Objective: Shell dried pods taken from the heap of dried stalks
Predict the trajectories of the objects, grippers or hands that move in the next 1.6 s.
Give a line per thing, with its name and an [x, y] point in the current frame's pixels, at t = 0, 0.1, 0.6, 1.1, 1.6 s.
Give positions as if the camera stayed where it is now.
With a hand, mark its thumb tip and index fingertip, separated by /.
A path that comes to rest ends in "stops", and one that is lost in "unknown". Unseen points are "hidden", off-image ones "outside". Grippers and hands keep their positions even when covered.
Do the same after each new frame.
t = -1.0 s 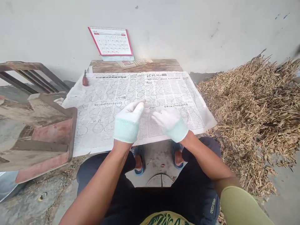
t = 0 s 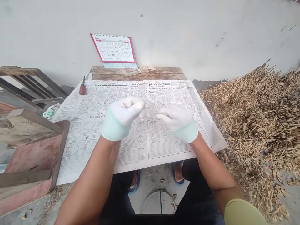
thin metal wire: [150, 113] [151, 114] [149, 114] [154, 115] [155, 120]
left hand: [148, 101]/[143, 116] [148, 103]/[143, 120] [141, 105]/[144, 111] [149, 109]/[152, 114] [144, 111]/[148, 121]
right hand: [158, 115]/[154, 120] [160, 115]/[156, 121] [157, 112]/[158, 123] [159, 116]/[162, 127] [163, 116]/[166, 128]

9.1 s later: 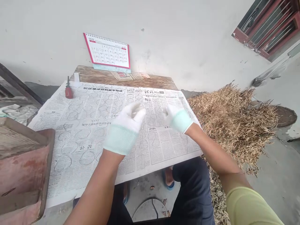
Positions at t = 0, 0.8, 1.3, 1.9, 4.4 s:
thin metal wire: [149, 112] [158, 120] [157, 124] [153, 125] [156, 127]
left hand: [145, 109]/[141, 103] [160, 120]/[157, 121] [158, 121]/[158, 120] [152, 123]/[145, 132] [156, 129]/[148, 135]
right hand: [167, 114]/[168, 119] [156, 121]/[156, 130] [154, 124]/[152, 133] [151, 129]/[150, 140] [157, 128]/[153, 127]

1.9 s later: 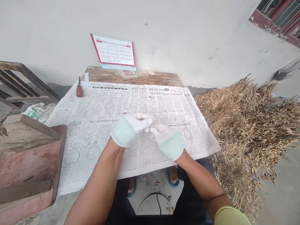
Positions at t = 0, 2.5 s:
left hand: [153, 122]/[145, 131] [157, 127]/[149, 134]
right hand: [152, 128]/[152, 139] [158, 127]/[154, 126]

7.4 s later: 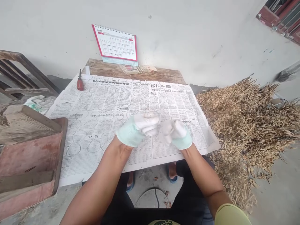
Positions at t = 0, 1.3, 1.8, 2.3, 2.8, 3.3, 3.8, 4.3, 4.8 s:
thin metal wire: [158, 118] [164, 127] [163, 130] [160, 128] [159, 128] [159, 126] [160, 126] [160, 123] [159, 120]
left hand: [161, 119]/[145, 126] [167, 131]/[150, 135] [167, 133]/[153, 137] [160, 130]/[146, 138] unknown
right hand: [173, 119]/[166, 137] [166, 127]/[173, 144] [163, 131]/[174, 144] [162, 126]/[166, 141] [162, 126]/[156, 138] [160, 123]/[163, 136] [156, 123]/[164, 134] [158, 125]/[158, 132] [160, 121]/[159, 132]

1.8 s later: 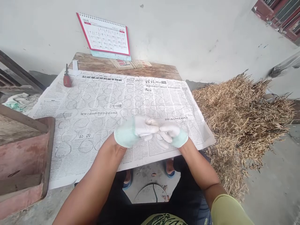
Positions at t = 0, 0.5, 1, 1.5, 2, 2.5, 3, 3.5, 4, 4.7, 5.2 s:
thin metal wire: [158, 127] [155, 125] [155, 125] [154, 123] [156, 123] [155, 120] [154, 117] [156, 120] [159, 121] [158, 118] [159, 116]
left hand: [162, 129]/[148, 135] [155, 127]/[140, 135] unknown
right hand: [158, 128]/[170, 141] [157, 123]/[162, 138] [157, 123]/[152, 135] [155, 120]/[159, 133] [151, 120]/[159, 131] [154, 122]/[154, 130] [156, 118]/[154, 129] [155, 120]/[155, 126] [161, 114]/[155, 112] [164, 114]/[157, 113] [167, 111]/[161, 108]

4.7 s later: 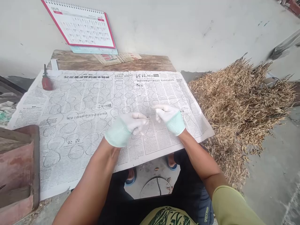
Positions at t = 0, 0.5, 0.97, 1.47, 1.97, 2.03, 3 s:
thin metal wire: [150, 115] [152, 113] [153, 109] [146, 111] [148, 112] [148, 112] [151, 115]
left hand: [148, 123]/[145, 125] [149, 116]/[145, 123] [152, 114]/[151, 118] [142, 107]/[147, 111] [147, 110]/[148, 115] [147, 111]/[149, 115] [151, 111]/[150, 117]
right hand: [156, 110]/[150, 109] [160, 106]/[153, 104] [159, 103]/[153, 100] [149, 112]/[147, 116] [148, 115]/[150, 119] [148, 115]/[150, 118] [151, 120]/[153, 122]

